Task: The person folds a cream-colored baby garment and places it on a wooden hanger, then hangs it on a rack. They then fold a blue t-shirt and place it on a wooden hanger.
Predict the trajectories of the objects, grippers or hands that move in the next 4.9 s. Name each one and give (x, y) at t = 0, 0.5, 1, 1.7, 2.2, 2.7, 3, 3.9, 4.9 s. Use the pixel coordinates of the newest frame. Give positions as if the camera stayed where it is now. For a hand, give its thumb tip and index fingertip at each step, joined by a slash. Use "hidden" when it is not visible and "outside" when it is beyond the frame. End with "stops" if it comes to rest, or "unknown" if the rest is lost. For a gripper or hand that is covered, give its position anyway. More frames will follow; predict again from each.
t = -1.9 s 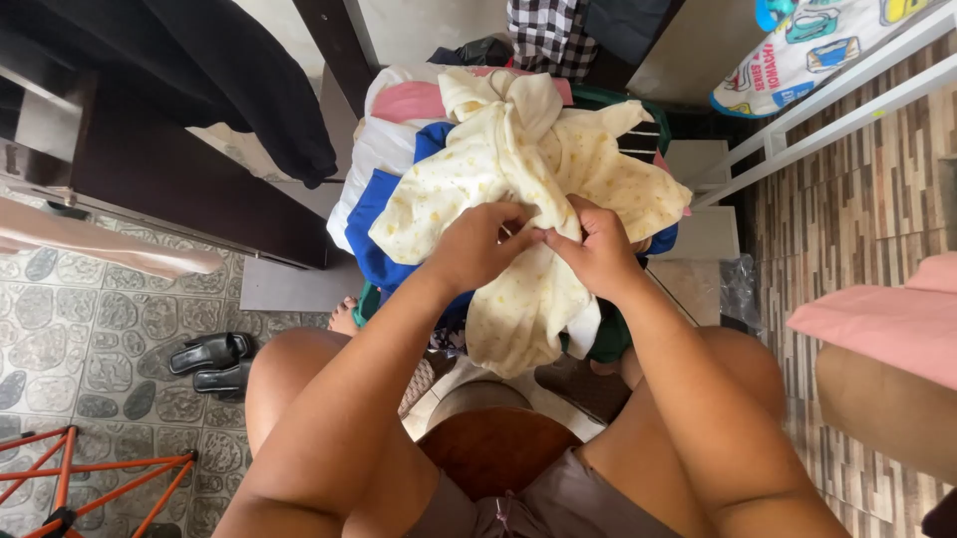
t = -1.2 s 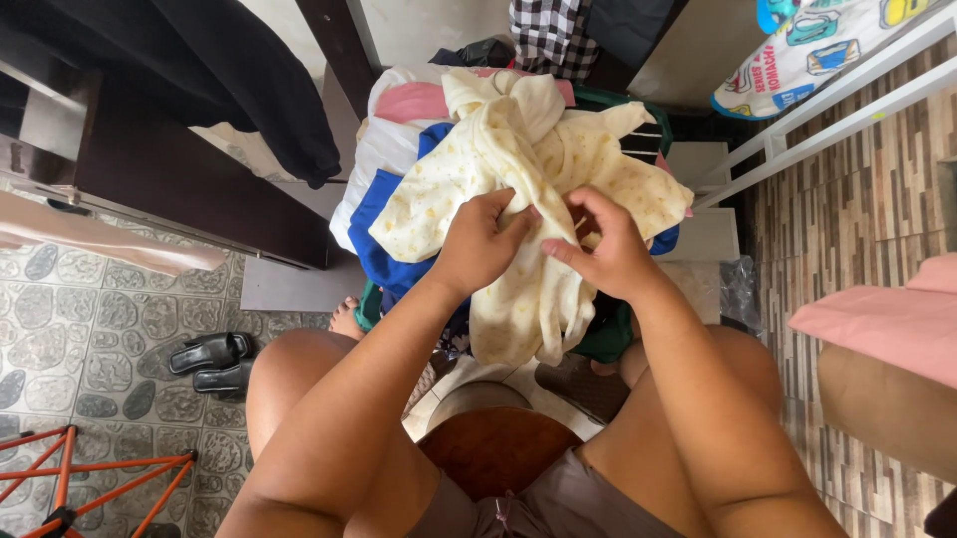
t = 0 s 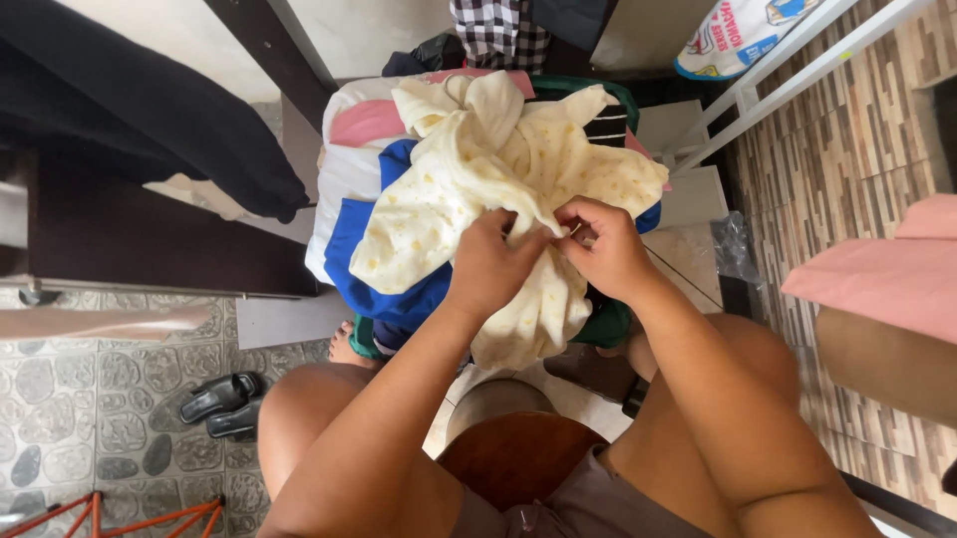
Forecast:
cream baby garment with yellow print: (511, 191) (509, 198) (516, 205) (510, 205) (505, 200) (508, 200) (506, 206) stops
left hand: (548, 233)/(523, 232) (542, 256)/(529, 216) (540, 230)/(537, 249) (551, 239)/(531, 261) (531, 243)/(527, 259) (525, 244)/(520, 261) (531, 251)/(510, 265) (472, 201)/(488, 213) (538, 257)/(517, 275)
right hand: (555, 235)/(552, 225) (558, 252)/(546, 246) (563, 246)/(562, 243) (557, 243)/(558, 235) (557, 258)/(550, 231) (542, 259)/(543, 245) (521, 268)/(537, 240) (532, 277)/(534, 258) (543, 230)/(558, 193)

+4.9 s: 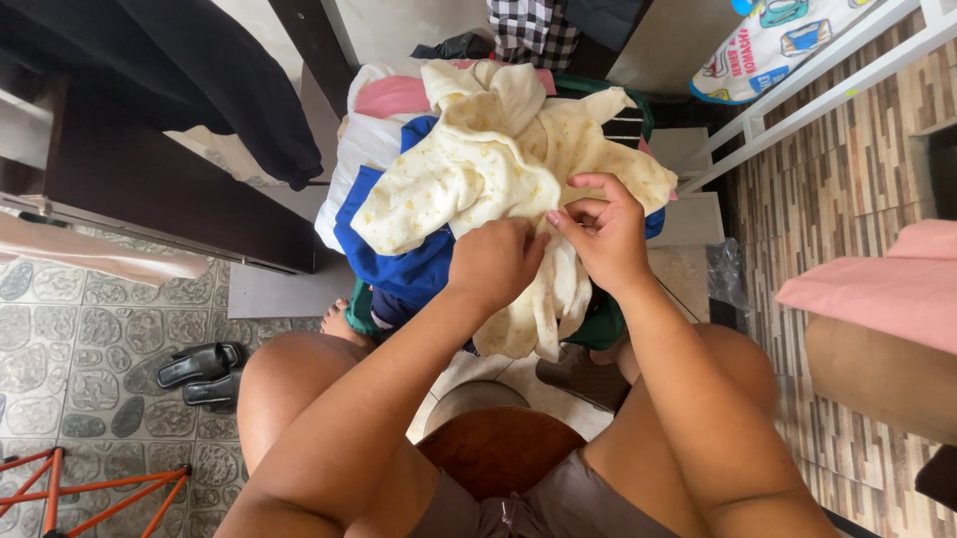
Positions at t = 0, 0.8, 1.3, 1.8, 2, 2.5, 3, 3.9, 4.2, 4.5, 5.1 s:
left hand: (547, 241)/(523, 258) (564, 244)/(540, 263) (508, 194)/(511, 196) (539, 226)/(522, 240) (531, 216)/(517, 223) (544, 221)/(531, 245) (534, 230)/(517, 233) (531, 223)/(528, 232) (532, 222)/(528, 229) (536, 220)/(532, 227) (532, 222)/(524, 227)
right hand: (555, 215)/(573, 181) (566, 215)/(565, 205) (552, 227)/(556, 237) (557, 216)/(556, 229) (548, 229)/(546, 242) (551, 227)/(558, 251) (551, 216)/(560, 240) (555, 219)/(560, 220) (557, 233)/(565, 218) (557, 231)/(570, 217) (546, 230)/(564, 212)

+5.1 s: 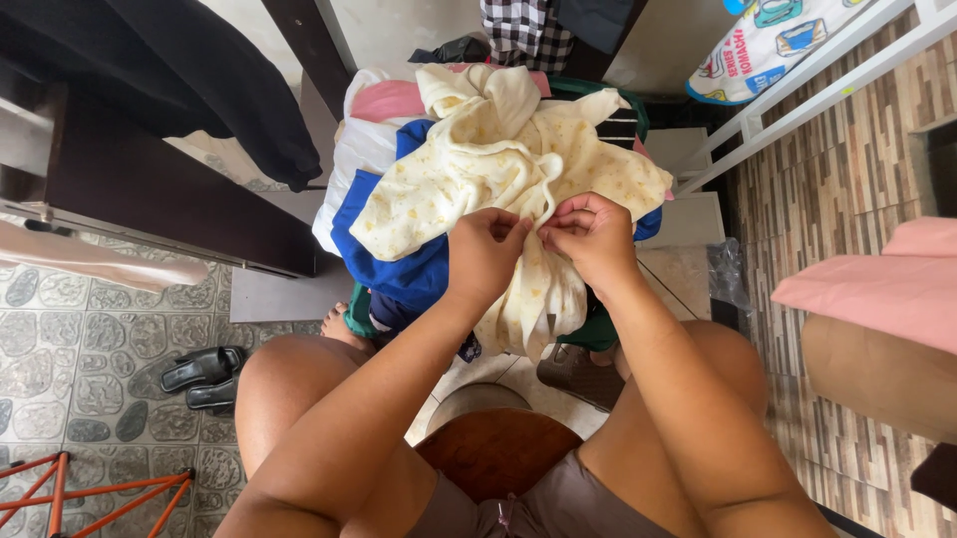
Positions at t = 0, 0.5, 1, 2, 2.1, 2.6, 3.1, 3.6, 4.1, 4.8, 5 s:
left hand: (526, 222)/(519, 228) (533, 234)/(523, 224) (539, 241)/(533, 229) (538, 256)/(530, 266) (536, 239)/(527, 252) (516, 228)/(517, 227) (521, 220)/(505, 220) (524, 238)/(519, 231) (527, 223)/(511, 237) (523, 246)/(516, 223) (526, 245)/(518, 222)
right hand: (542, 231)/(559, 212) (560, 224)/(561, 211) (546, 250)/(553, 241) (551, 211)/(546, 217) (553, 206)/(548, 216) (544, 229)/(543, 237) (542, 200)/(557, 238) (553, 225)/(545, 226) (542, 243)/(539, 240) (547, 247)/(546, 236) (550, 243)/(550, 232)

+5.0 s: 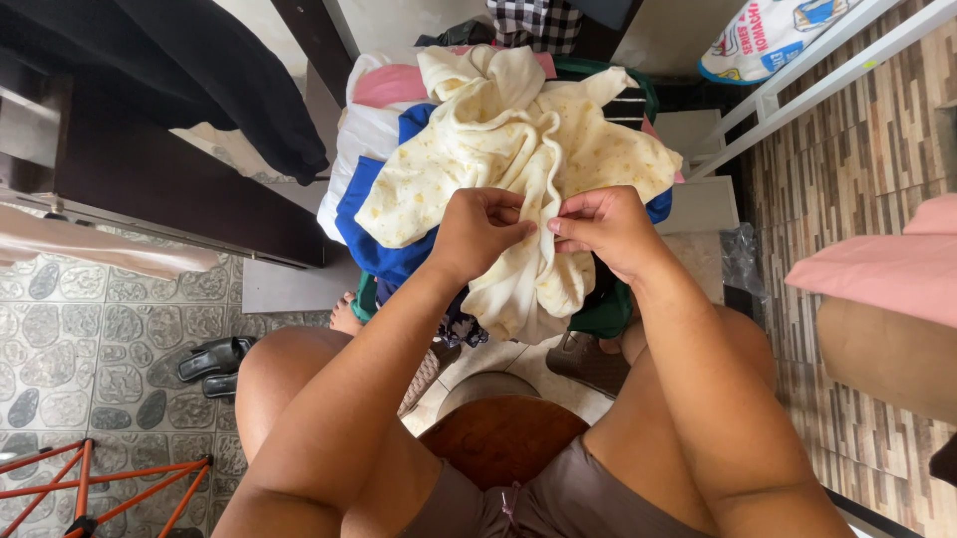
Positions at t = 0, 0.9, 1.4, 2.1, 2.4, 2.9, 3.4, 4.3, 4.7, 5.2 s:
left hand: (530, 230)/(522, 206) (529, 228)/(519, 207) (541, 234)/(521, 204) (538, 227)/(529, 210) (533, 222)/(532, 204) (536, 223)/(531, 223) (537, 229)/(523, 240) stops
right hand: (554, 227)/(554, 216) (546, 223)/(552, 212) (551, 218)/(551, 213) (547, 223)/(547, 218) (536, 256)/(544, 245) (561, 206)/(560, 208) (552, 224)/(558, 218) (546, 237)/(559, 219) (546, 238)/(556, 220) (569, 225)/(547, 215)

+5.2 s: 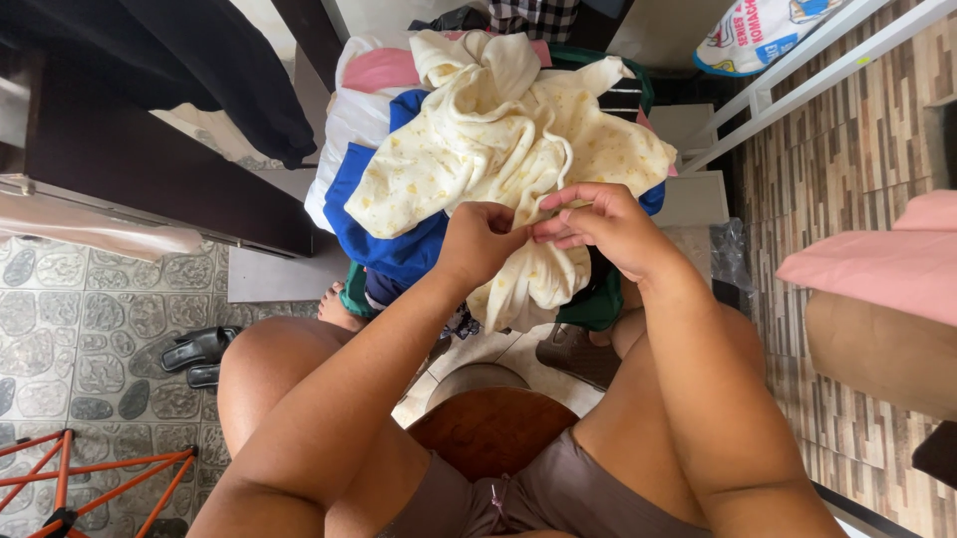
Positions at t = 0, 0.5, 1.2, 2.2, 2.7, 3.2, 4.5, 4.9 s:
left hand: (526, 230)/(515, 230) (529, 219)/(523, 214) (540, 250)/(534, 244) (543, 189)/(519, 211) (547, 192)/(517, 216) (535, 201)/(519, 211) (525, 190)/(517, 205) (534, 202)/(525, 204)
right hand: (563, 216)/(541, 206) (542, 244)/(542, 235) (572, 194)/(560, 195) (561, 171)/(558, 177) (549, 173)/(546, 180) (551, 196)/(543, 189) (533, 184)/(540, 169) (541, 183)/(544, 170)

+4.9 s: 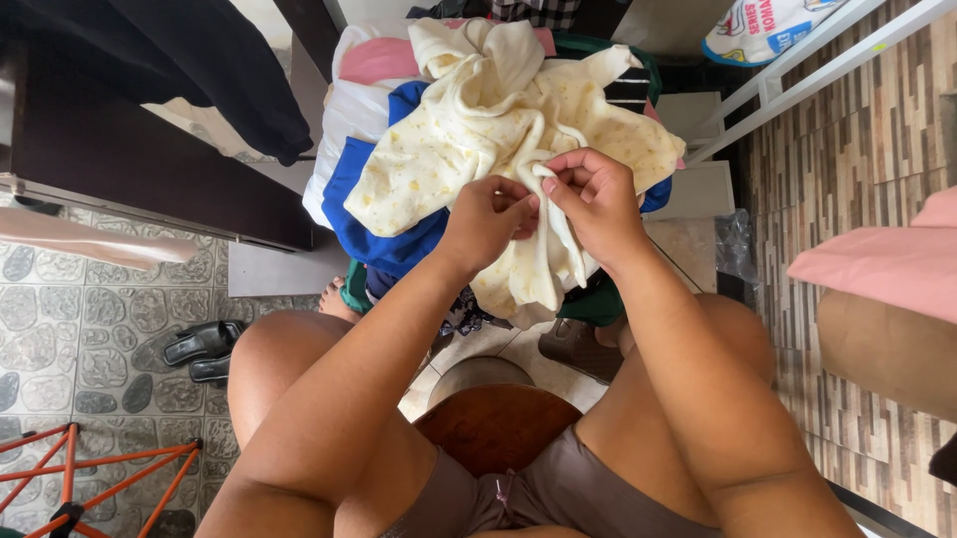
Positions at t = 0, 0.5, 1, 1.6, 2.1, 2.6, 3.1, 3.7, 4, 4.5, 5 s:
left hand: (537, 198)/(527, 200) (540, 201)/(524, 214) (536, 200)/(522, 233) (529, 189)/(517, 223) (532, 174)/(535, 222) (534, 181)/(528, 211) (531, 189)/(520, 216) (526, 183)/(514, 215) (525, 185)/(511, 222) (519, 180)/(506, 218) (520, 183)/(514, 218)
right hand: (544, 179)/(547, 165) (549, 168)/(548, 158) (546, 186)/(549, 171) (524, 226)/(540, 169) (535, 205)/(551, 166) (544, 195)/(553, 165) (541, 199)/(558, 173) (542, 206)/(554, 183) (534, 213)/(550, 187) (525, 203)/(537, 190) (526, 196)/(537, 192)

